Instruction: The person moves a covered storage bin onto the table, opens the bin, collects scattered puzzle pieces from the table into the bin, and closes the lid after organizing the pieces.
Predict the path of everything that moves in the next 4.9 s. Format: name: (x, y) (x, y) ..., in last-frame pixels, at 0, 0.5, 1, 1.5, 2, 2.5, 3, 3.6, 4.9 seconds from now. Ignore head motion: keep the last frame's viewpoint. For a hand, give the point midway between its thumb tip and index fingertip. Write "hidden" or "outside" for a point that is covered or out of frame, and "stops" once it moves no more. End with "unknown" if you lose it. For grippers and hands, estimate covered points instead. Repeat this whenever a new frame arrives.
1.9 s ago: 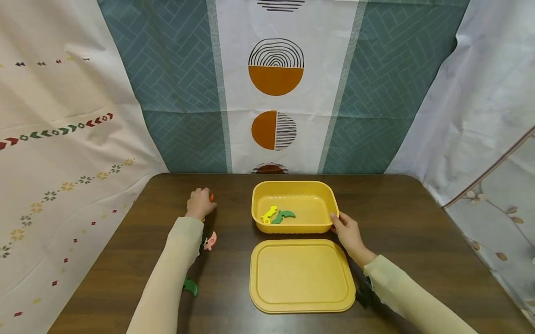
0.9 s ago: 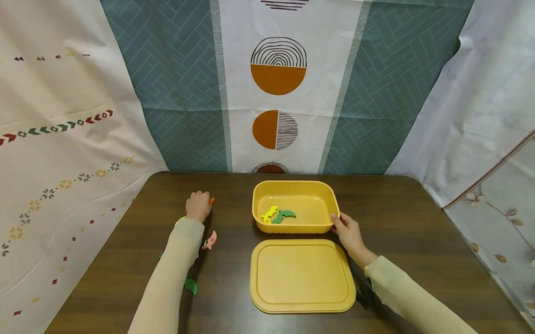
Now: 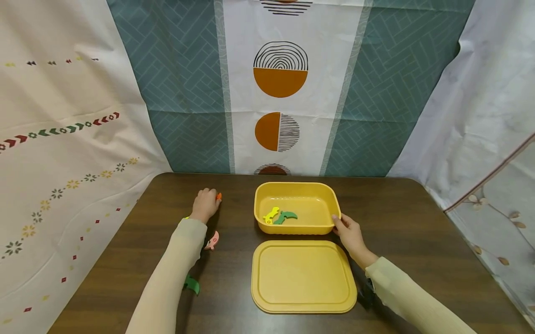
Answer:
orange puzzle piece: (218, 198) (232, 190) (252, 185) (270, 190) (280, 192) (279, 197) (281, 204) stops
left hand: (215, 200) (230, 194) (251, 190) (268, 194) (278, 197) (278, 200) (278, 200) (274, 194) (242, 205)

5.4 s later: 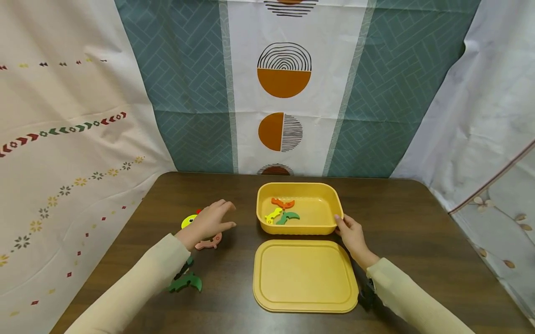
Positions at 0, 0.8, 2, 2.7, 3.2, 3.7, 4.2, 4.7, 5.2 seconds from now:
pink puzzle piece: (209, 244) (213, 240) (215, 238) (223, 226) (236, 215) (255, 208) (274, 199) (292, 202) (301, 208)
left hand: (232, 218) (210, 242) (208, 243) (217, 231) (230, 220) (250, 212) (268, 203) (284, 206) (295, 212)

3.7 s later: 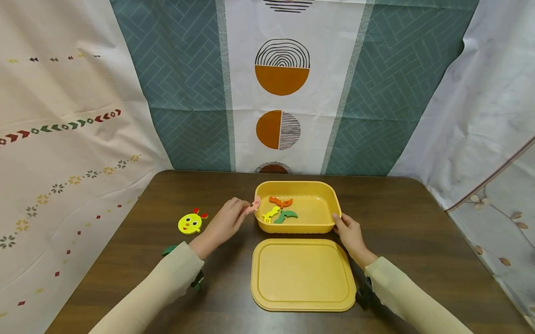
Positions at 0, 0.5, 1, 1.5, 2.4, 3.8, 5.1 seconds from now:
pink puzzle piece: (252, 207) (272, 198) (290, 201) (299, 207) hidden (287, 221) (287, 221)
left hand: (247, 212) (266, 202) (282, 205) (293, 211) (295, 210) (224, 196) (191, 225)

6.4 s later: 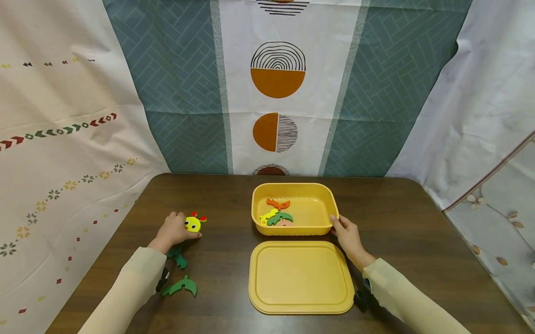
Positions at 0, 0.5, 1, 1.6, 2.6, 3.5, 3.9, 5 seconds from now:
yellow smiley face puzzle piece: (192, 225) (201, 219) (213, 212) (230, 205) (265, 198) (291, 202) (300, 206) (304, 211)
left hand: (189, 230) (199, 222) (211, 214) (229, 207) (266, 199) (292, 205) (299, 208) (303, 203)

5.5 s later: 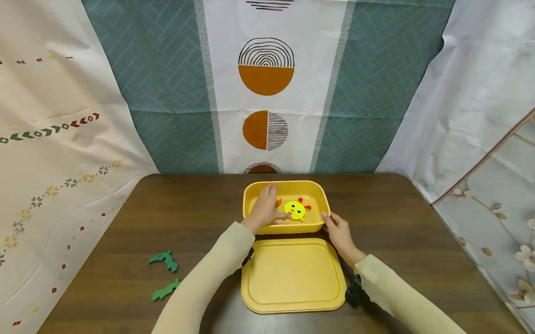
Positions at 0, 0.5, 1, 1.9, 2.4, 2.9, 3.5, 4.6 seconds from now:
dark green puzzle piece: (165, 258) (165, 258) (165, 258) (165, 258) (165, 258) (165, 258) (166, 255) (176, 251)
left hand: (282, 199) (268, 198) (257, 201) (234, 219) (211, 232) (191, 245) (165, 259) (170, 255)

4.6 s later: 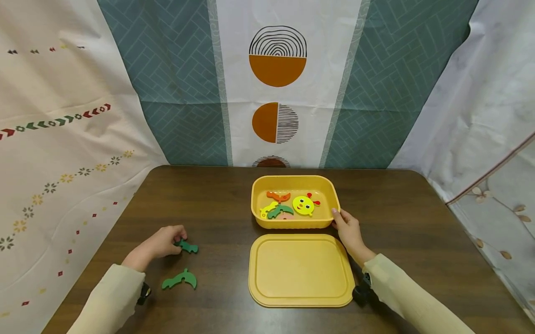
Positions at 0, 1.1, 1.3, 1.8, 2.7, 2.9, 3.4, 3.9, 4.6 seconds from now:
dark green puzzle piece: (185, 246) (212, 226) (219, 222) (237, 211) (272, 202) (278, 202) (291, 204) (299, 209) (295, 216)
left hand: (179, 246) (208, 225) (214, 221) (232, 211) (266, 203) (272, 202) (286, 204) (294, 208) (284, 208)

